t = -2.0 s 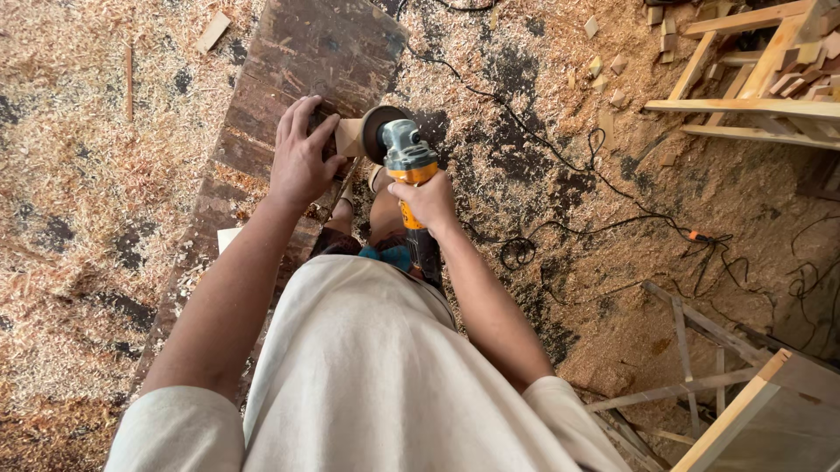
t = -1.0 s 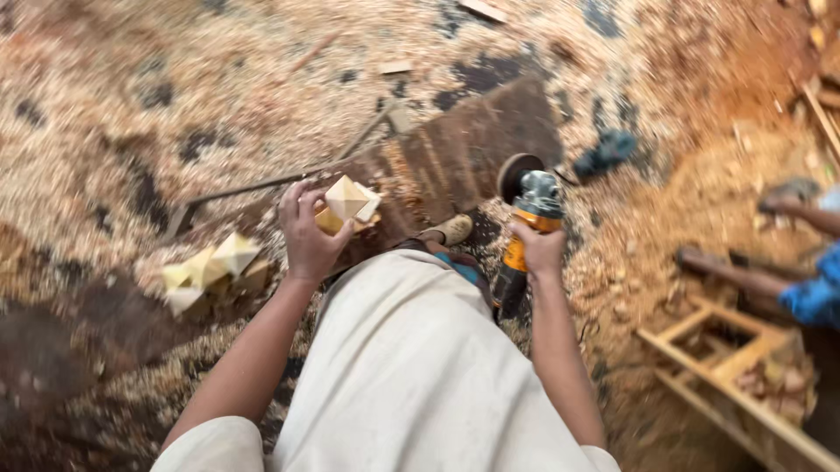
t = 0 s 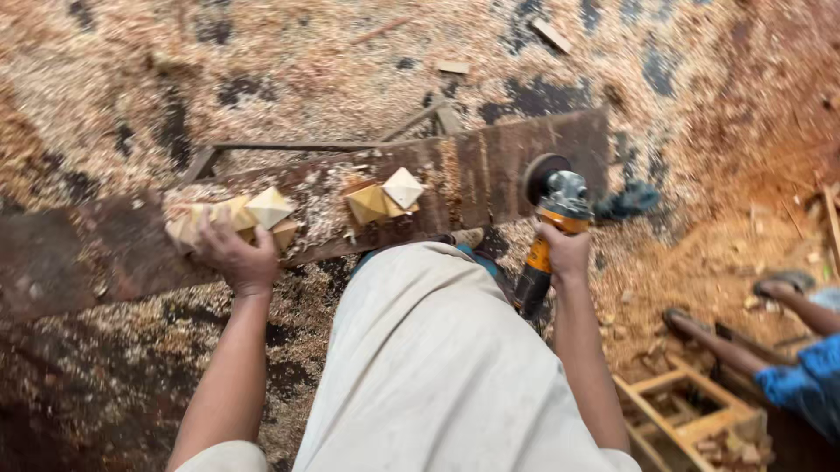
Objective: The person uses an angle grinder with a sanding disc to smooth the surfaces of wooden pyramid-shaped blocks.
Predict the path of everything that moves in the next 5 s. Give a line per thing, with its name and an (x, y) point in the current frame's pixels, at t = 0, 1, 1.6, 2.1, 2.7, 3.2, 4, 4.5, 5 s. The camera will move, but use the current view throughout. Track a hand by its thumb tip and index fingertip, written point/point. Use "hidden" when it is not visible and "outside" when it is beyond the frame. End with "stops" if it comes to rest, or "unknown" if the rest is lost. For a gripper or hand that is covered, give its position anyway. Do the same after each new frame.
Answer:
orange angle grinder with sanding disc: (558, 226) (567, 246) (544, 228) (542, 224) (540, 223) (556, 238) (542, 229) stops
pale wooden pyramid block: (403, 187) (473, 157) (487, 159) (487, 168) (487, 170) (484, 161) (475, 167) stops
left hand: (256, 228)/(225, 211) (533, 175)/(563, 142) (554, 166)/(577, 145) (549, 163)/(570, 146) (550, 162)/(573, 146) (553, 182)/(570, 134) (537, 173)/(565, 161) (539, 172)/(564, 163) (532, 173)/(559, 163)
right hand: (539, 225)/(546, 215) (558, 238)/(561, 234) (554, 223)/(536, 211) (552, 219)/(530, 209) (550, 219)/(528, 207) (565, 234)/(543, 224) (552, 224)/(531, 212) stops

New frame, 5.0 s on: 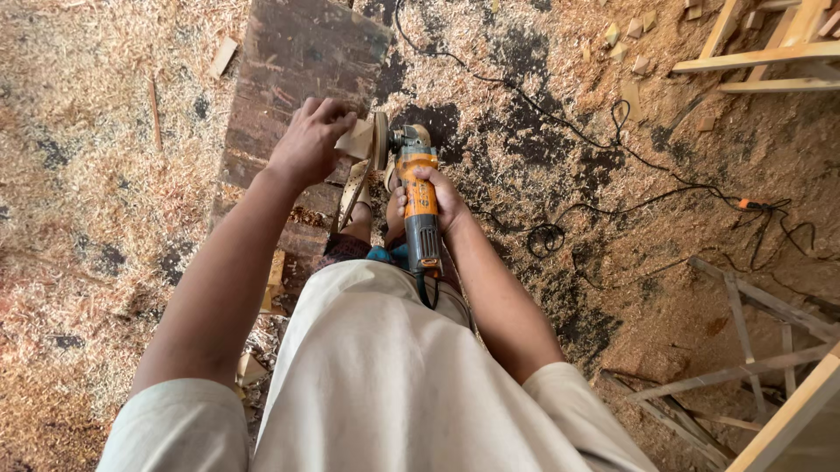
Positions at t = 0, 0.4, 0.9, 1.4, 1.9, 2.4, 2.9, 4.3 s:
left hand: (345, 161)/(353, 119) (353, 155)/(331, 116) (342, 155)/(349, 118) (343, 153)/(353, 121) (343, 152)/(353, 120) (349, 161)/(323, 117) (340, 161)/(341, 123) (337, 166)/(326, 121)
right hand: (418, 172)/(398, 175) (434, 173)/(414, 173) (414, 173)/(394, 176) (410, 171)/(392, 175) (419, 154)/(398, 153) (431, 177)/(412, 175) (413, 178)/(393, 177) (405, 197)/(404, 183)

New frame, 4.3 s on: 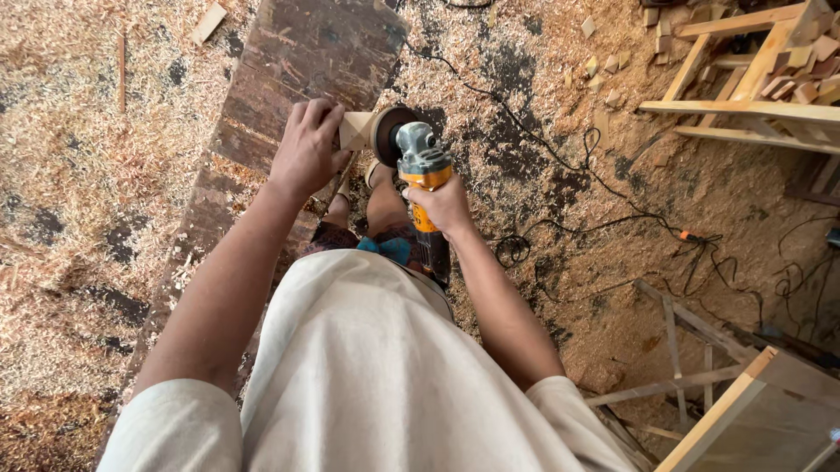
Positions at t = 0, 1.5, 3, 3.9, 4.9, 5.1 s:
orange angle grinder with sanding disc: (425, 184) (425, 173) (411, 176) (411, 176) (429, 177) (444, 181)
right hand: (409, 193)/(409, 179) (407, 179)/(411, 170) (392, 184)/(397, 180) (392, 184)/(398, 178) (411, 185)/(417, 177) (425, 188)/(430, 181)

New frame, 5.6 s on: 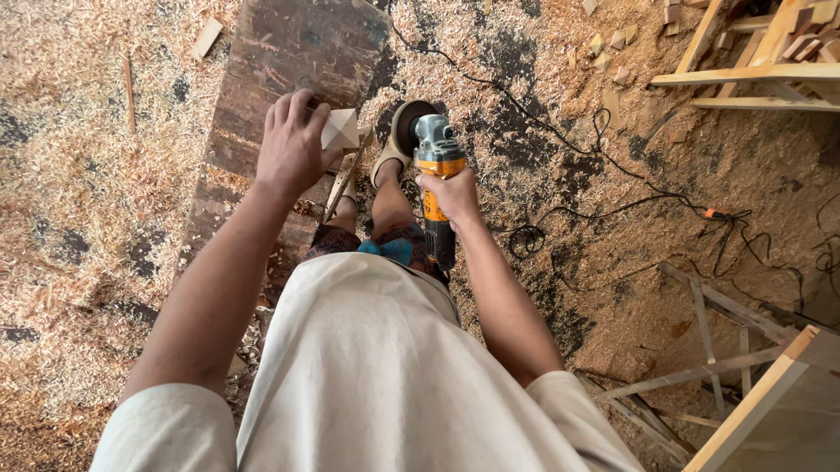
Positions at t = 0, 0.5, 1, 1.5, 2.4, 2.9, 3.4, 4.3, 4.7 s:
orange angle grinder with sanding disc: (440, 173) (406, 170) (423, 168) (415, 164) (431, 172) (410, 172) (413, 171) (421, 171) (407, 166)
right hand: (422, 181)/(425, 171) (389, 180)/(393, 172) (405, 176)/(409, 166) (397, 175)/(401, 167) (414, 183)/(417, 173) (391, 181)/(393, 171) (395, 181)/(399, 173) (404, 183)/(410, 176) (387, 177)/(393, 171)

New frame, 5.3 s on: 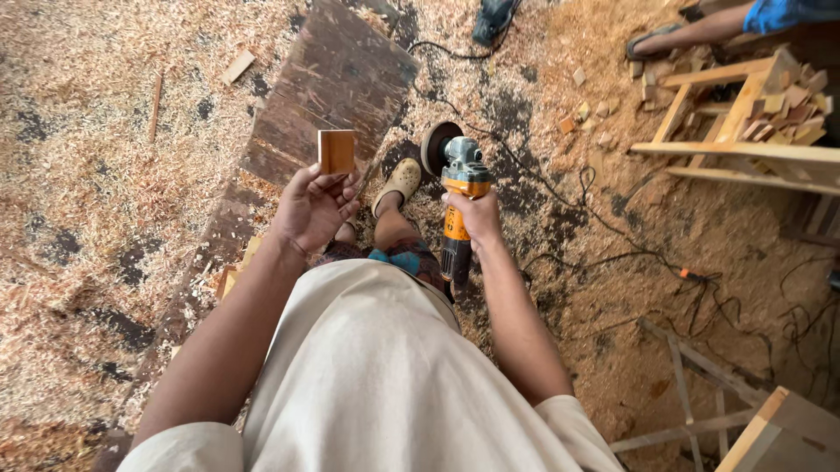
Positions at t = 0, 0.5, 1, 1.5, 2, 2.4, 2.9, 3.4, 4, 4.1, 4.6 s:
orange angle grinder with sanding disc: (463, 195) (423, 219) (279, 291) (293, 291) (386, 239) (431, 237) (441, 233) (419, 220) (410, 217) (413, 220) (394, 228)
pale wooden pyramid block: (336, 151) (235, 273) (161, 435) (163, 453) (163, 453) hidden hidden hidden hidden hidden hidden
yellow-brown wooden pyramid block: hidden (296, 262) (296, 262) (296, 262) (276, 251) (321, 174) (314, 162) (335, 158) (371, 160) (374, 163) (350, 171)
left hand: (316, 165)/(345, 172) (249, 293)/(243, 274) (183, 429)/(163, 445) (186, 416)/(132, 444) (264, 303)/(221, 277) (321, 195)/(308, 184) (330, 190)/(345, 159) (349, 181)/(355, 142) (360, 169)/(372, 144) (362, 176)/(371, 148) (345, 187)/(350, 151)
right hand: (446, 200)/(449, 188) (407, 232)/(405, 213) (273, 309)/(269, 291) (284, 310)/(283, 292) (368, 250)/(369, 237) (415, 242)/(417, 231) (426, 239)/(428, 228) (419, 213)/(403, 207) (414, 210)/(395, 207) (414, 210)/(396, 208) (399, 217)/(379, 213)

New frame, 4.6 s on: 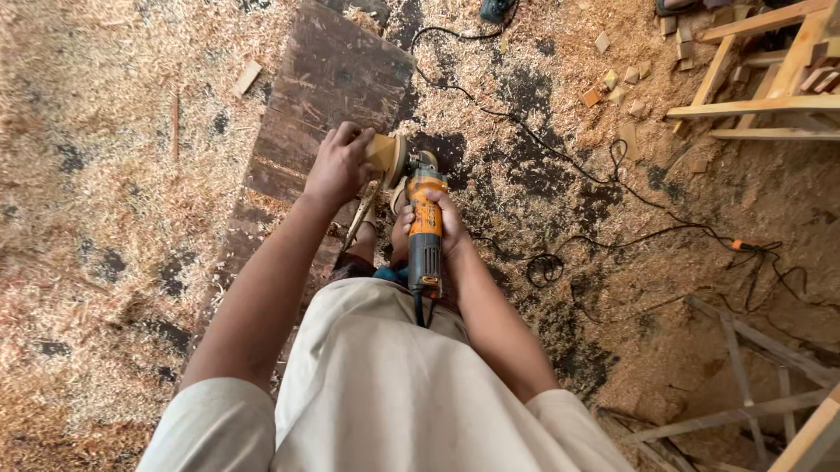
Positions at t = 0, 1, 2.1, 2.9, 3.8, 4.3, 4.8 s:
orange angle grinder with sanding disc: (427, 206) (452, 210) (430, 216) (438, 208) (460, 229) (438, 221) (436, 214)
yellow-brown wooden pyramid block: (379, 152) (368, 152) (372, 164) (374, 170) (374, 162) (372, 169) (373, 173)
left hand: (372, 169)/(373, 130) (366, 174)/(354, 127) (362, 181)/(368, 145) (370, 182)/(376, 146) (368, 177)/(372, 122) (360, 188)/(368, 154) (363, 187)/(377, 155)
right hand: (430, 194)/(410, 192) (451, 199)/(434, 204) (429, 206)/(411, 209) (436, 200)/(420, 201) (458, 217)/(442, 217) (435, 211)/(419, 212) (435, 203)/(416, 209)

